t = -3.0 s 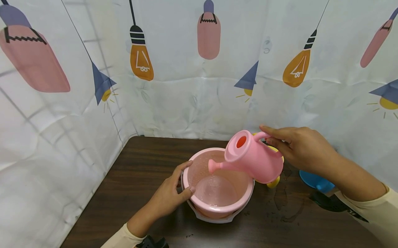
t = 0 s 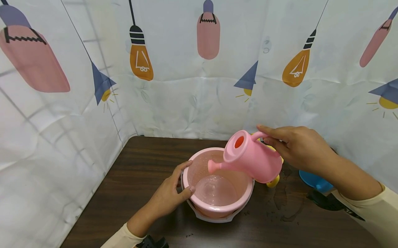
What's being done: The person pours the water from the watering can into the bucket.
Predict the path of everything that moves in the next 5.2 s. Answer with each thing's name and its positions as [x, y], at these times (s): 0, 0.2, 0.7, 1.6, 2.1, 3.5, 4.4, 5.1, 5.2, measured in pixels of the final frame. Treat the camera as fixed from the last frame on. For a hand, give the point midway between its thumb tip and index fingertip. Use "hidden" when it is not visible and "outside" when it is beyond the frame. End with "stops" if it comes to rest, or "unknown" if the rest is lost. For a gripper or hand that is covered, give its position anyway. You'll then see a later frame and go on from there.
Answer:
pink watering can: [253, 156] [253, 157] [252, 157] [251, 157] [251, 158] [246, 163] [243, 163] stops
right hand: [258, 138] [257, 138] [256, 138] [253, 137] [251, 137] [238, 142] [231, 143] stops

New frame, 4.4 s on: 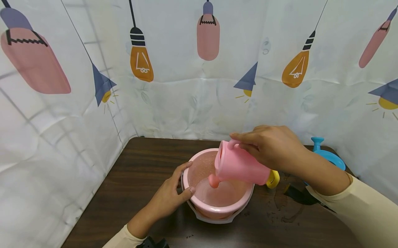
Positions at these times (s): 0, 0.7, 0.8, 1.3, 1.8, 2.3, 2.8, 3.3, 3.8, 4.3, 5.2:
pink watering can: [243, 164] [242, 165] [242, 165] [247, 163] [255, 162] [264, 164] [271, 167] [279, 169] [293, 162] [306, 159] [310, 156]
right hand: [231, 144] [229, 144] [229, 144] [241, 143] [261, 144] [279, 154] [296, 166] [304, 173] [319, 173] [331, 171] [330, 173]

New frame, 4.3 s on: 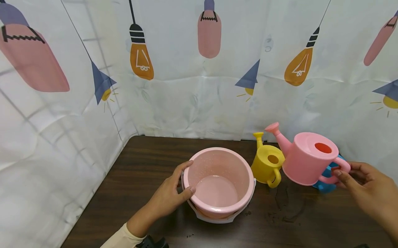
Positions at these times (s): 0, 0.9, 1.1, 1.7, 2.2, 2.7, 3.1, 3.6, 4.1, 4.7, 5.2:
pink watering can: [309, 158] [313, 156] [309, 156] [303, 159] [299, 162] [297, 164] stops
blue watering can: [327, 176] [327, 176] [327, 176] [327, 176] [327, 176] [327, 176] [327, 176] [327, 176] [327, 176] [327, 176] [330, 168]
right hand: [334, 171] [333, 173] [328, 173] [316, 174] [309, 176] [304, 179] [302, 180] [316, 175] [334, 179] [332, 183] [334, 185]

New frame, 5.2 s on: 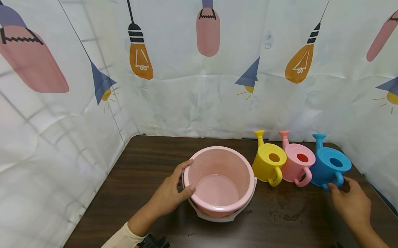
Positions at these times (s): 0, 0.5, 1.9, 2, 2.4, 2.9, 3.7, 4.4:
blue watering can: [330, 167] [331, 167] [349, 151] [349, 149] [340, 147] [320, 149] [300, 156] [289, 164]
right hand: [336, 183] [345, 183] [380, 159] [380, 158] [375, 154] [353, 155] [335, 162] [316, 168]

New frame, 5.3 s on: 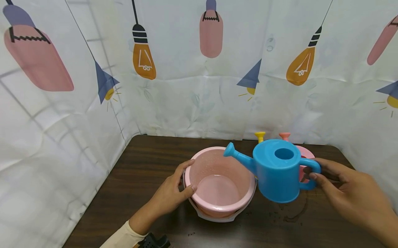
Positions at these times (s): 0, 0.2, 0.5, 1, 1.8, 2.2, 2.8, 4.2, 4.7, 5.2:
blue watering can: [278, 170] [275, 171] [272, 173] [269, 172] [266, 170] stops
right hand: [308, 170] [307, 169] [303, 170] [298, 166] [288, 160] [285, 158] stops

